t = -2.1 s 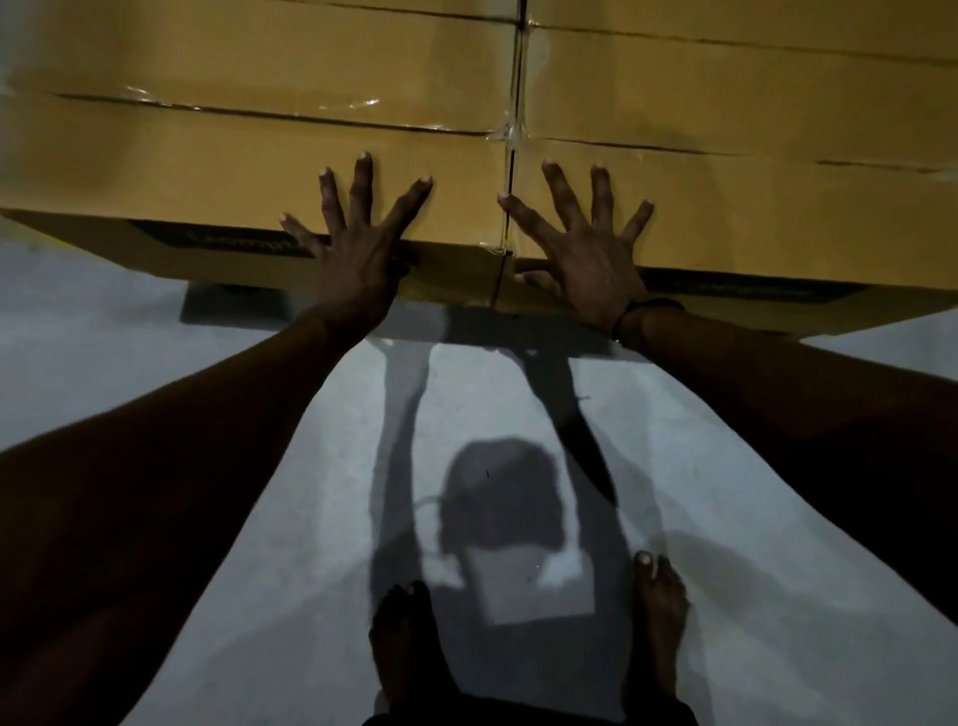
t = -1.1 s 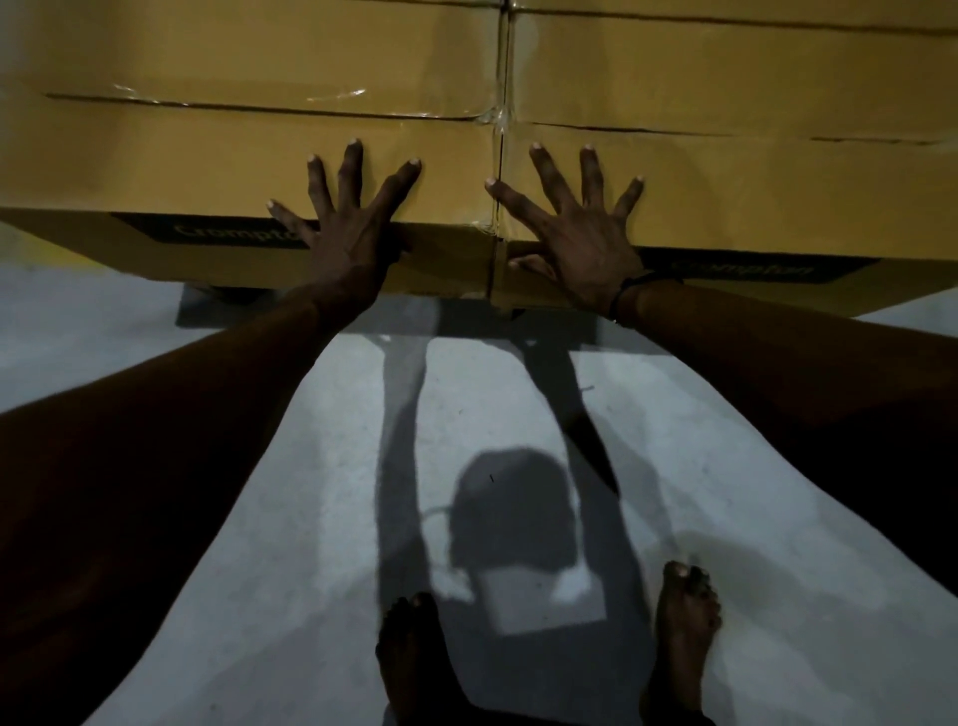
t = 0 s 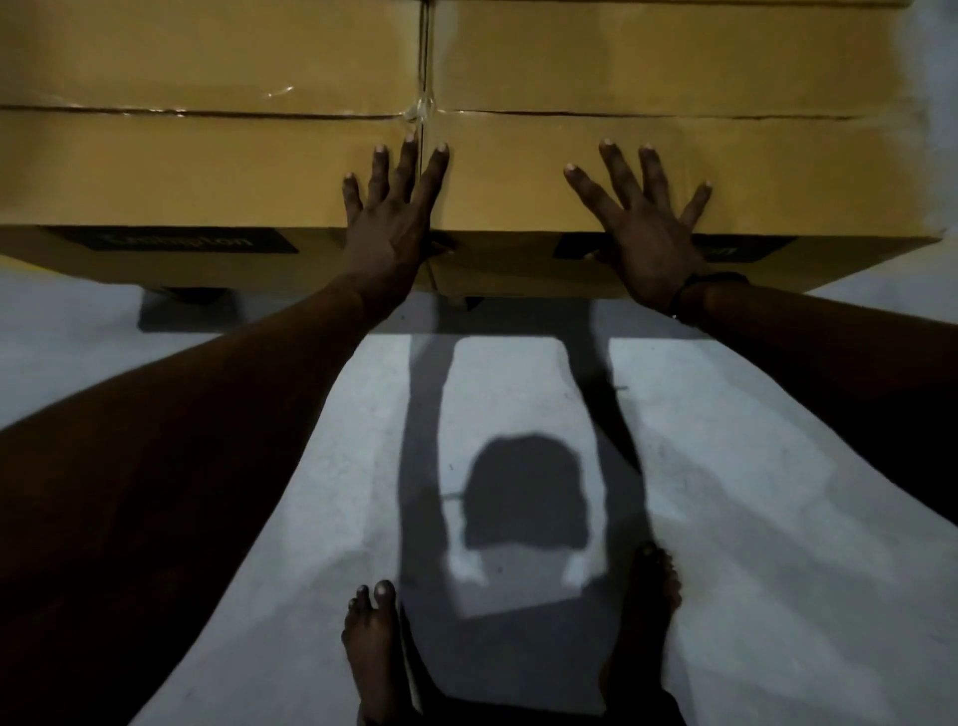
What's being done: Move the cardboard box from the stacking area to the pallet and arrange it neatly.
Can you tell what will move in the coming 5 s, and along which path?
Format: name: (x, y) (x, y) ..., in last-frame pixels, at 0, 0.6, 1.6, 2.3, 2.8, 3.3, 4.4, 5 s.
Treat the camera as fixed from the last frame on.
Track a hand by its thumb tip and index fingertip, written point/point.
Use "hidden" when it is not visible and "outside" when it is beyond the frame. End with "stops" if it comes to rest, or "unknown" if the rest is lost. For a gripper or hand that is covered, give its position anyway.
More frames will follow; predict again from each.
left hand: (447, 243)/(434, 147) (543, 269)/(560, 144) (622, 258)/(654, 138) (929, 46)/outside outside (892, 21)/outside outside outside
right hand: (609, 250)/(577, 163) (734, 253)/(741, 148) (807, 239)/(825, 118) outside outside outside outside outside

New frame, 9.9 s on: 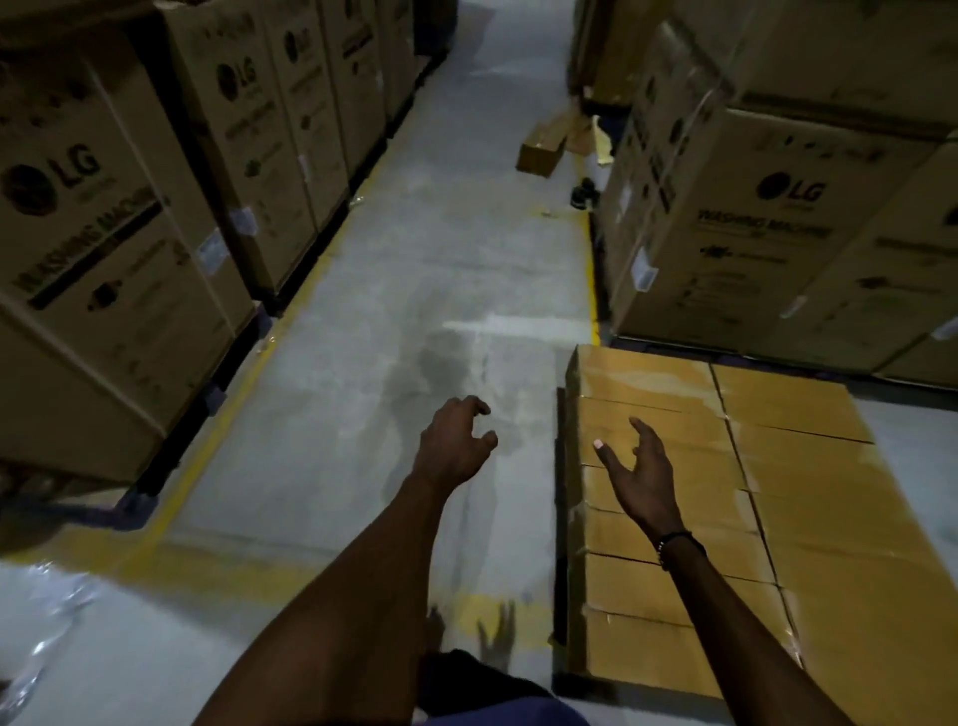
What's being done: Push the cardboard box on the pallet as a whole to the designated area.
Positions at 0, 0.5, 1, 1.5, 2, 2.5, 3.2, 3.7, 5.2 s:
left hand: (494, 435)/(484, 413) (485, 272)/(484, 258) (514, 219)/(518, 211) (525, 212)/(528, 207) (555, 212)/(559, 207) (566, 200)/(573, 196) (564, 276)/(576, 274) (567, 374)/(587, 370) (579, 386)/(600, 380)
right hand: (599, 443)/(630, 420) (575, 336)/(607, 328) (573, 279)/(608, 277) (555, 241)/(591, 248) (574, 235)/(609, 249) (568, 220)/(596, 241) (564, 304)/(590, 313) (567, 389)/(596, 387) (586, 401)/(607, 393)

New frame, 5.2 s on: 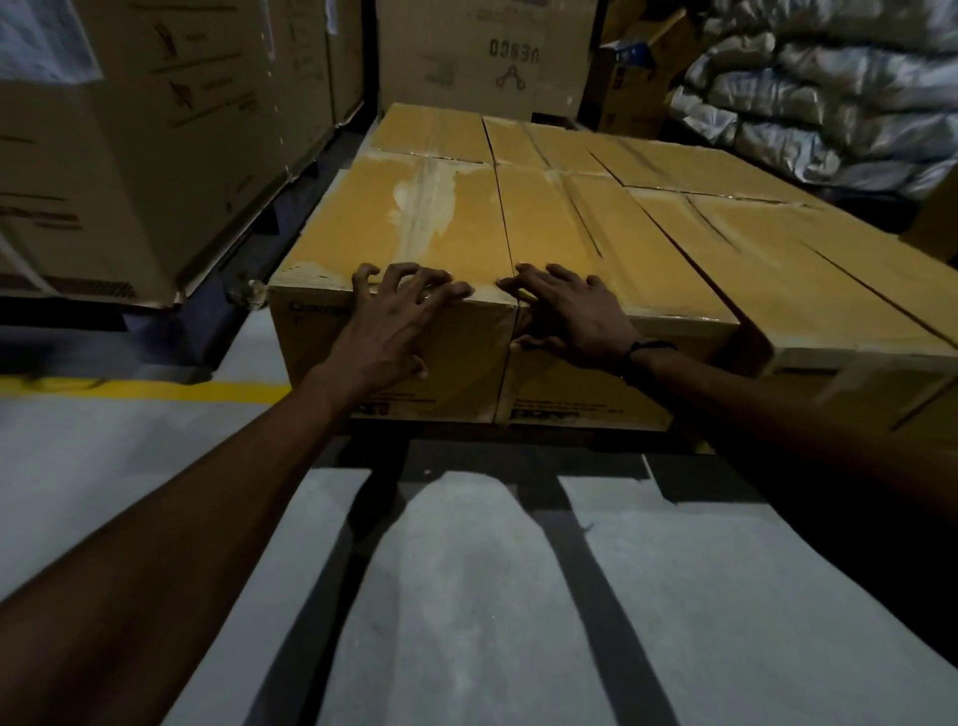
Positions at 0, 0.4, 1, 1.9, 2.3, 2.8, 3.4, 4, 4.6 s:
long taped cardboard box: (778, 269) (778, 269) (778, 269) (778, 269) (778, 269) (774, 277) (750, 266) (742, 255) (748, 248)
long taped cardboard box: (906, 277) (906, 277) (906, 277) (906, 277) (906, 277) (906, 277) (906, 277) (906, 277) (944, 282)
left hand: (420, 376)/(461, 282) (419, 364)/(460, 272) (420, 352)/(456, 262) (579, 374)/(562, 266) (757, 385)/(717, 269) (758, 386)/(710, 287) (733, 364)/(707, 287) (715, 342)/(710, 281) (718, 344)/(716, 285)
right hand: (514, 343)/(507, 276) (511, 332)/(504, 265) (507, 325)/(499, 258) (684, 309)/(683, 225) (843, 406)/(837, 306) (814, 372)/(799, 320) (778, 348)/(766, 302) (747, 330)/(747, 290) (921, 374)/(908, 280)

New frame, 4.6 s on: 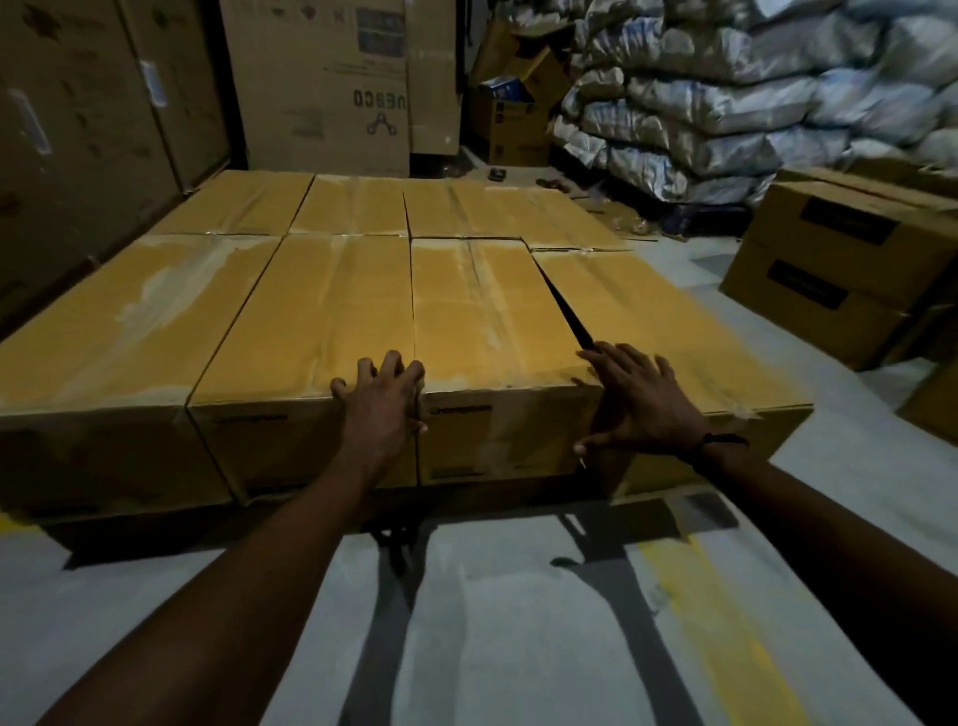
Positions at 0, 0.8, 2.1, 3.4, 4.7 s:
long taped cardboard box: (666, 329) (644, 323) (639, 314) (628, 308) (628, 308)
left hand: (427, 429)/(418, 372) (424, 433)/(416, 374) (421, 431)/(418, 375) (238, 454)/(229, 374) unknown
right hand: (579, 448)/(582, 352) (601, 441)/(610, 360) (576, 435)/(591, 346) (423, 410)/(428, 384) unknown

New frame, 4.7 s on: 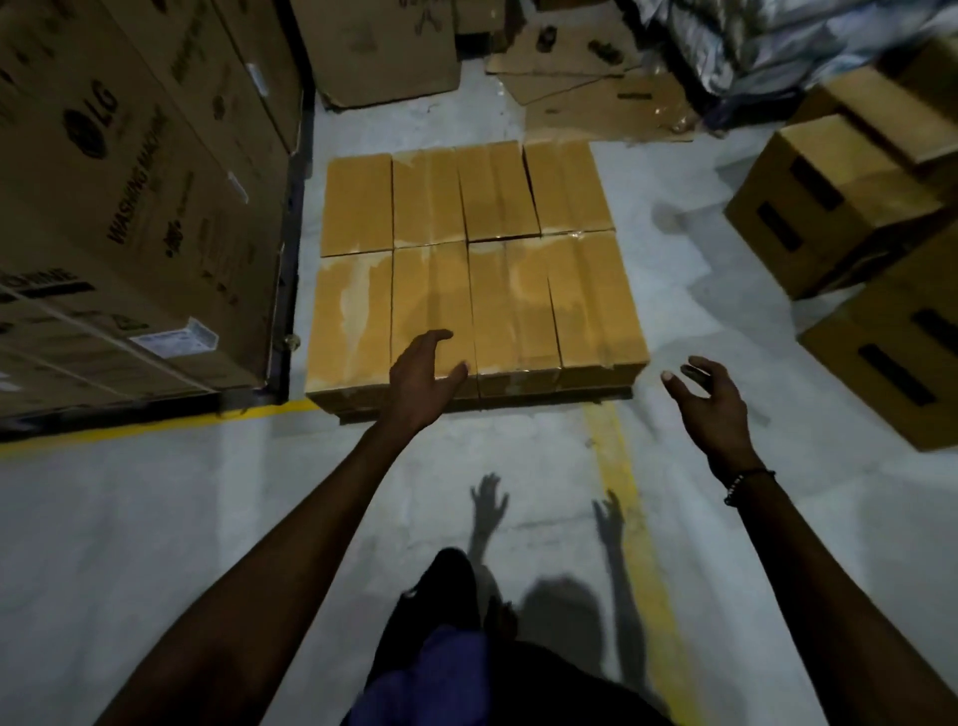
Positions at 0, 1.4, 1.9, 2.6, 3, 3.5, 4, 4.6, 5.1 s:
left hand: (465, 363)/(448, 336) (772, 103)/(760, 98) (699, 54)/(689, 51) (629, 49)/(619, 52) (617, 74)/(597, 85) (561, 134)/(535, 143) (542, 165)/(518, 173) (543, 166)/(521, 179) (501, 139)/(484, 147)
right hand: (665, 375)/(686, 362) (880, 95)/(884, 90) (785, 11)/(780, 9) outside (619, 17)/(593, 16) (551, 102)/(526, 94) (532, 147)/(509, 142) (533, 148)/(517, 145) (496, 118)/(472, 112)

